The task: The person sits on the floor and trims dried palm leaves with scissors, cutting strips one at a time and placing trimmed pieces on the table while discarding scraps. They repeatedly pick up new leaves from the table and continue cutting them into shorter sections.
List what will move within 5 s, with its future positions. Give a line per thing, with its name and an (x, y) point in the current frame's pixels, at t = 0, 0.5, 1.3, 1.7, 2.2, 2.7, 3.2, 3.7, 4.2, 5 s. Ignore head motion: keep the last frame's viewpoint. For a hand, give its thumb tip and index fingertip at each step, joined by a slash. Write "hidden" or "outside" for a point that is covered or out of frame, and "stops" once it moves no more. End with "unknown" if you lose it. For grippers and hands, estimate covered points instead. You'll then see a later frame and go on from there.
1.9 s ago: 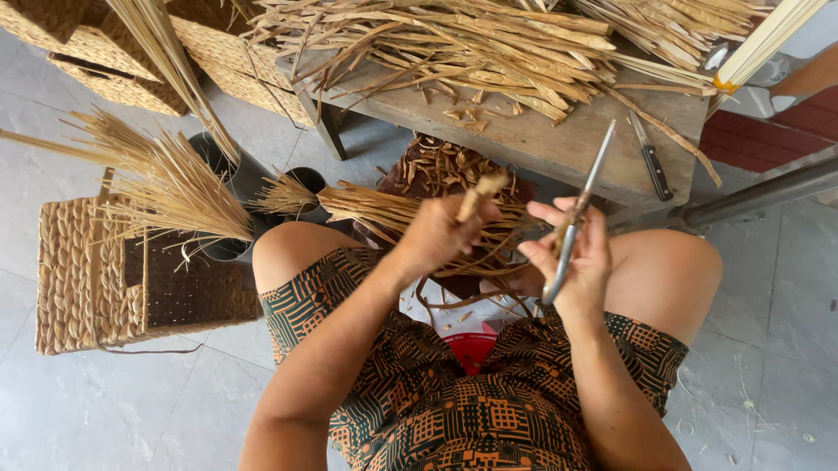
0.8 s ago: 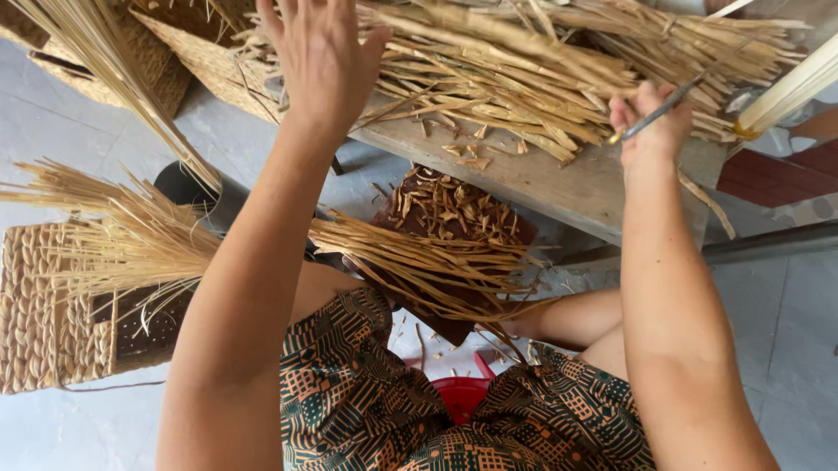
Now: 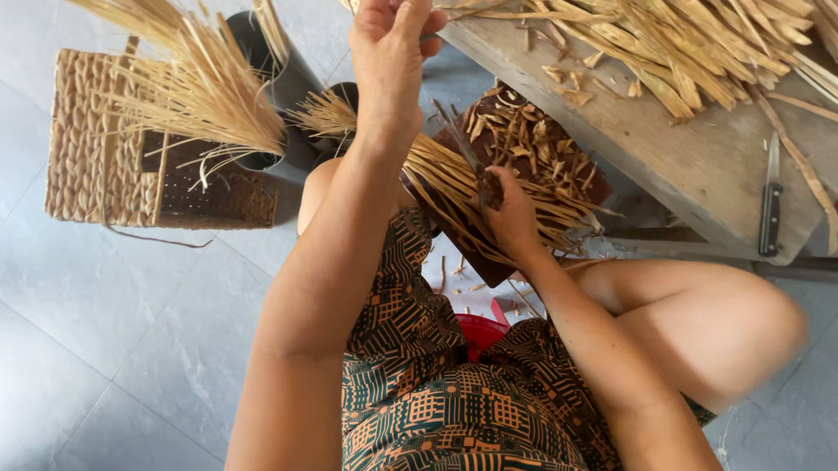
metal scissors: (477, 167) (500, 181) (588, 183) (615, 197) (604, 185) (596, 187) (518, 200) (544, 199) (575, 198) (536, 219)
bunch of long dried leaf strips: hidden hidden (545, 129) (575, 159) (574, 174) (573, 174) (504, 145) (488, 165) (446, 133) (485, 133)
left hand: outside outside (555, 91)/(574, 88) (581, 125)/(597, 133) (584, 143)/(584, 141) (581, 149)/(574, 150) (516, 56)/(537, 71) (527, 61)/(555, 73) (482, 50)/(497, 78) (521, 68)/(542, 65)
right hand: (474, 198)/(489, 169) (488, 195)/(501, 172) (551, 197)/(581, 161) (575, 211)/(611, 160) (569, 205)/(614, 160) (560, 205)/(591, 173) (497, 205)/(507, 180) (451, 226)/(453, 203) (541, 210)/(560, 181) (507, 227)/(530, 187)

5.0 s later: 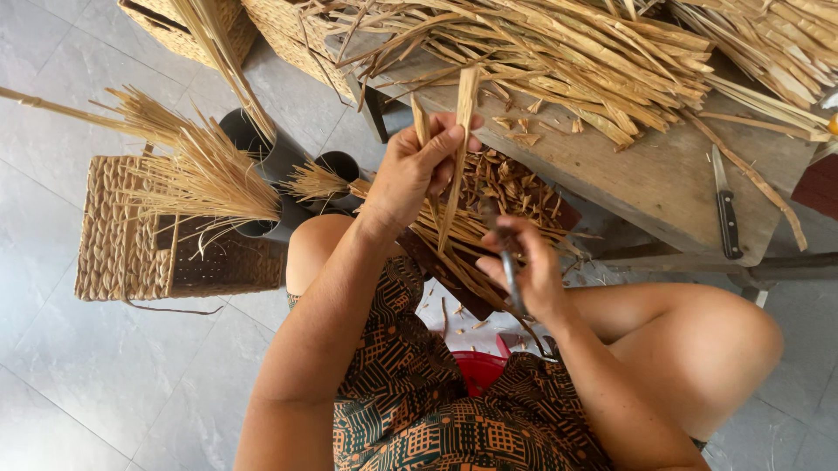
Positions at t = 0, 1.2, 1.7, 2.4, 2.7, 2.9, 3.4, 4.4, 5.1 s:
metal scissors: (504, 251) (537, 220) (531, 225) (450, 248) (456, 246) (459, 246) (493, 225) (511, 225) (542, 219)
bunch of long dried leaf strips: (439, 183) (510, 227) (487, 229) (410, 213) (410, 205) (415, 204) (408, 213) (435, 201) (480, 225)
left hand: (458, 129)/(477, 123) (524, 191)/(525, 210) (510, 194)/(509, 216) (410, 119)/(432, 139) (411, 113)/(434, 124) (412, 107)/(435, 117) (415, 117)/(434, 127) (442, 120)/(460, 107) (515, 178)/(503, 169)
right hand: (480, 262)/(493, 223) (507, 233)/(528, 207) (502, 240)/(518, 223) (455, 256)/(453, 232) (460, 252)/(459, 229) (459, 254)/(459, 232) (492, 229)/(488, 215) (485, 249)/(494, 223) (513, 235)/(524, 197)

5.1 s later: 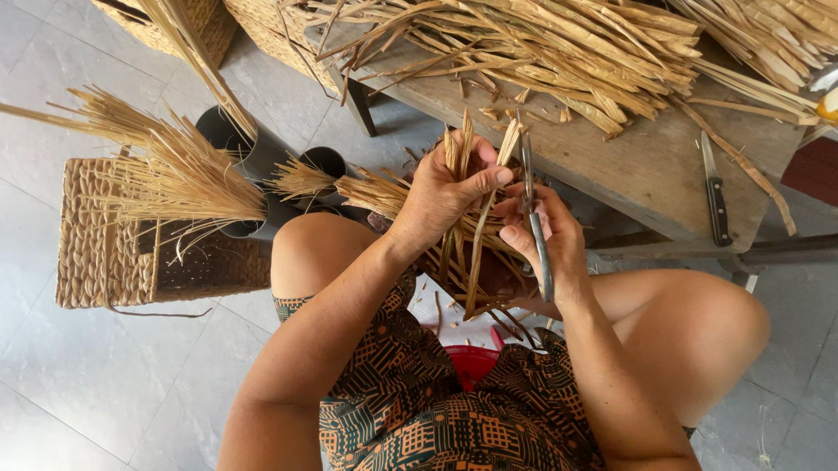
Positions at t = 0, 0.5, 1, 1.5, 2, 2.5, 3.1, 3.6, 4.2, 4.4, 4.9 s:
metal scissors: (532, 212) (531, 211) (523, 208) (542, 194) (463, 215) (525, 197) (486, 221) (482, 209) (551, 195) (529, 225) (455, 266)
bunch of long dried leaf strips: (469, 220) (469, 225) (475, 233) (458, 208) (388, 205) (403, 204) (430, 198) (446, 182) (379, 183) (403, 201) (498, 229)
left hand: (503, 171)/(491, 162) (506, 178)/(501, 162) (510, 180)/(507, 177) (463, 145)/(475, 150) (385, 114)/(401, 116) (418, 129)/(433, 129) (448, 124)/(459, 112) (419, 103)/(451, 104) (297, 85)/(281, 66) (335, 99)/(238, 60) (513, 217)/(522, 232)
right hand: (503, 229)/(514, 189) (503, 227)/(511, 186) (494, 224)/(518, 190) (506, 218)/(521, 197) (465, 221)/(467, 202) (504, 211)/(516, 187) (474, 242)/(485, 214) (458, 247)/(484, 200) (550, 230)/(566, 192) (539, 249)/(550, 215) (484, 275)/(477, 245)

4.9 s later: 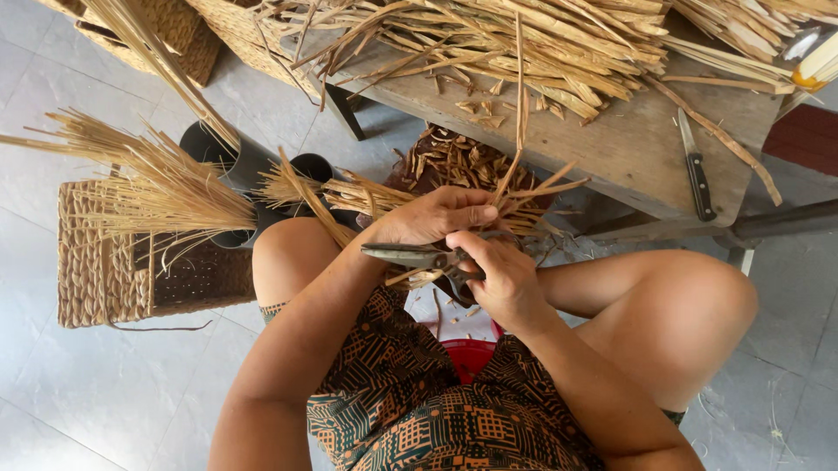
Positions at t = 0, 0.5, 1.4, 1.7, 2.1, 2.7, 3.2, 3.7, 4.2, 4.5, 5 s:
metal scissors: (439, 259) (495, 235) (526, 209) (535, 206) (569, 189) (602, 185) (582, 191) (551, 200) (421, 246) (502, 187) outside
bunch of long dried leaf strips: (478, 220) (444, 172) (430, 163) (427, 160) (412, 151) (422, 162) (448, 189) (443, 134) (318, 184) (313, 98) (466, 7)
left hand: (491, 207)/(504, 221) (457, 154)/(478, 156) (448, 157)/(455, 158) (442, 154)/(445, 153) (425, 143)/(430, 141) (439, 157)/(437, 148) (466, 189)/(469, 169) (447, 143)/(466, 156) (177, 128)/(238, 126) (149, 47)/(179, 17) (318, 51)/(294, 31)
right hand: (469, 266)/(457, 236) (473, 247)/(496, 209) (502, 229)/(509, 199) (511, 220)/(516, 202) (543, 205)/(548, 181) (568, 202)/(577, 186) (552, 213)/(570, 181) (503, 237)/(524, 188) (411, 274)/(419, 233) (498, 194)/(493, 157) outside

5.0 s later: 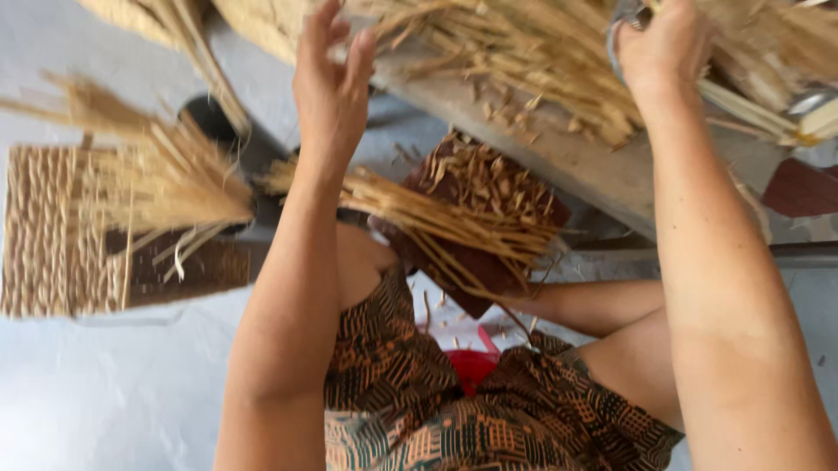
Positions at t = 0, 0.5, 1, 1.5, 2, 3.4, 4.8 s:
metal scissors: (623, 26) (444, 204) (519, 197) (545, 233) (564, 250) (565, 248) (506, 286)
dried leaf strip: hidden hidden (454, 170) (503, 176) (525, 174) (504, 213) (517, 244)
right hand: (619, 20)/outside (450, 214)/(453, 193) (503, 206)/(523, 183) (521, 244)/(547, 221) (533, 271)/(550, 228) (513, 268)/(532, 238) (500, 288)/(515, 261)

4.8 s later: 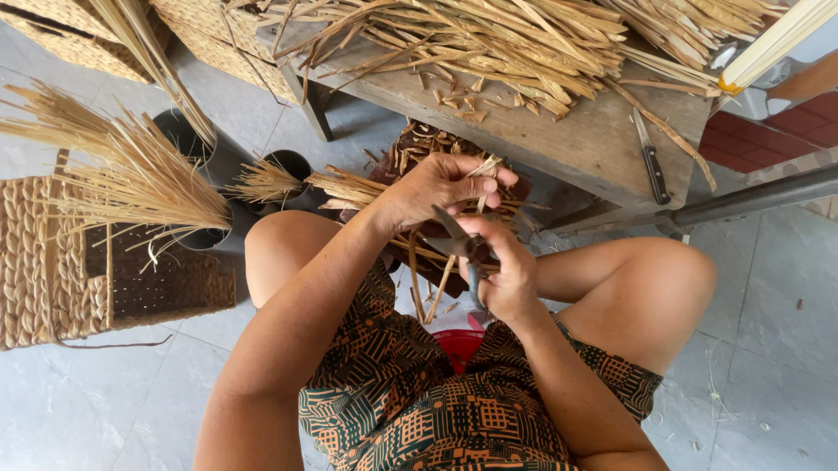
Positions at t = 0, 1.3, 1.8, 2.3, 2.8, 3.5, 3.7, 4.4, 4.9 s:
metal scissors: (466, 249) (559, 183) (517, 162) (691, 40) (534, 117) (432, 185) (475, 180) (493, 203) (524, 193)
dried leaf strip: (471, 209) (502, 205) (479, 190) hidden hidden hidden hidden hidden hidden
dried leaf strip: hidden hidden hidden hidden hidden hidden (421, 182) (464, 152) (467, 139)
left hand: (492, 184)/(509, 178) (495, 208)/(495, 195) (484, 191)/(477, 177) (325, 58)/(272, 14) (357, 69)/(329, 41) (361, 72)/(344, 57) (378, 85)/(377, 87) (442, 123)/(433, 106) (467, 162)/(472, 157)
right hand: (462, 253)/(469, 222) (511, 211)/(548, 171) (494, 186)/(514, 146) (669, 13)/outside (509, 136)/(526, 119) (436, 199)/(439, 179) (463, 198)/(476, 171) (470, 221)/(494, 189) (497, 229)/(515, 183)

